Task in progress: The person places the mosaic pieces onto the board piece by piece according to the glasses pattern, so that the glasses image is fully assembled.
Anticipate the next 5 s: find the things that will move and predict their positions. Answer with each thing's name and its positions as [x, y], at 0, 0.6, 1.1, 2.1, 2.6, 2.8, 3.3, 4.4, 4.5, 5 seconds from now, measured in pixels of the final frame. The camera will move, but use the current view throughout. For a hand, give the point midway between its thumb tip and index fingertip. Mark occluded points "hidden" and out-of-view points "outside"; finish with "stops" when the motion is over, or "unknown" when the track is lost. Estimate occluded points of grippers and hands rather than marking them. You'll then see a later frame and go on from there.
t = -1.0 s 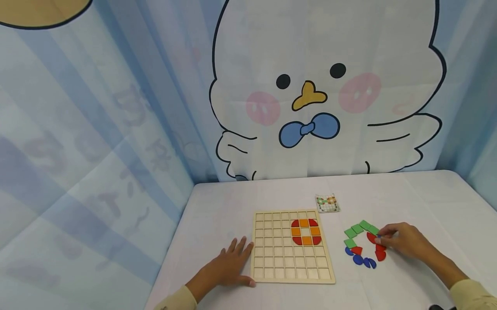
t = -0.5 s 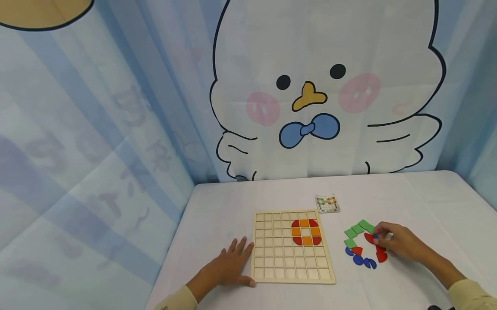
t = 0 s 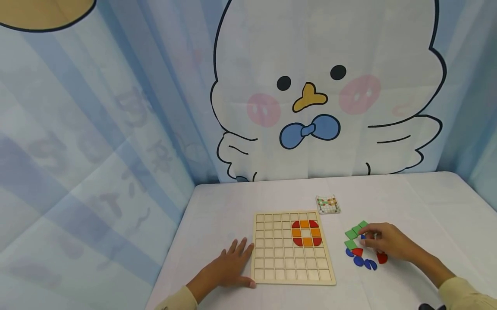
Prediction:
blue semicircle tile: [363, 237] [331, 244] [319, 250] stops
blue semicircle tile: [374, 265] [374, 265] [374, 265] [374, 265] [374, 265] [374, 265] [374, 265] [371, 262] [369, 260] [353, 253]
right hand: [358, 239] [328, 246] [315, 251] [319, 251] [331, 245] [342, 246] [357, 253] [367, 263] [366, 262] [349, 255]

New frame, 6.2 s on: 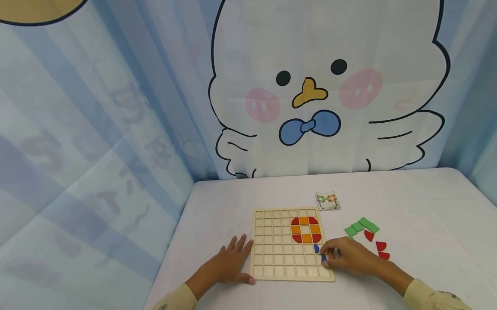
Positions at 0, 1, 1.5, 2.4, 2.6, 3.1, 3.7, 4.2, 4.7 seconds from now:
blue semicircle tile: [367, 263] [367, 263] [367, 263] [367, 258] [367, 257] [367, 255] [367, 255] [361, 253] [337, 254]
right hand: [320, 259] [321, 259] [340, 244] [362, 260] [364, 258] [364, 257] [364, 258] [357, 256] [335, 254]

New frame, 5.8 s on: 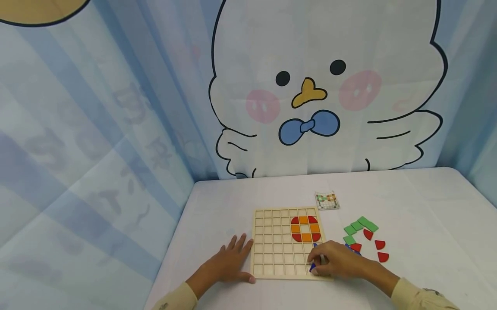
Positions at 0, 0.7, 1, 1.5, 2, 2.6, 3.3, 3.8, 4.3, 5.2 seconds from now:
right hand: [310, 267] [310, 270] [310, 270] [315, 263] [329, 259] [351, 234] [362, 221] [360, 220] [361, 220] [357, 218]

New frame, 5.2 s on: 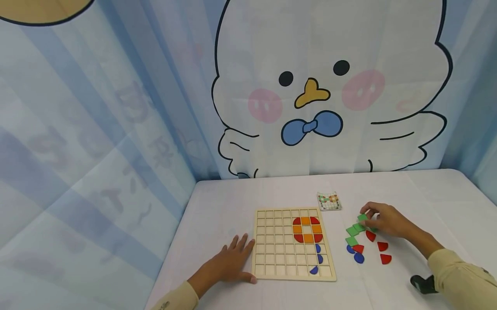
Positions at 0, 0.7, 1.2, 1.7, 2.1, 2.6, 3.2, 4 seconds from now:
green square tile: [363, 218] [330, 221] [311, 224] [297, 227] [290, 228] stops
right hand: [360, 220] [329, 221] [311, 224] [298, 226] [290, 227] [288, 228] [288, 229] [317, 222]

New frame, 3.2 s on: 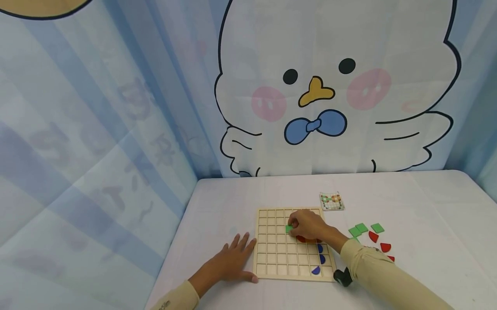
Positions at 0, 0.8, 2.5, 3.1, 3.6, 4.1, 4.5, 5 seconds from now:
green square tile: [377, 227] [377, 227] [372, 224] [332, 218] [308, 216] [291, 220] [283, 227] [280, 228]
right hand: [290, 229] [319, 222] [367, 225] [330, 216] [309, 215] [292, 220] [284, 225] [280, 227]

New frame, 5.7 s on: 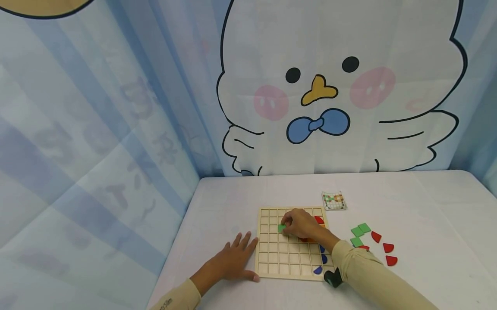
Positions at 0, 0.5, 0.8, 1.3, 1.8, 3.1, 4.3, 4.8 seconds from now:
red quarter-circle tile: [376, 237] [376, 237] [376, 237] [376, 237] [376, 237] [376, 233] [316, 223] [296, 223]
right hand: [283, 228] [284, 226] [296, 224] [340, 219] [369, 230] [369, 234] [312, 224] [294, 222]

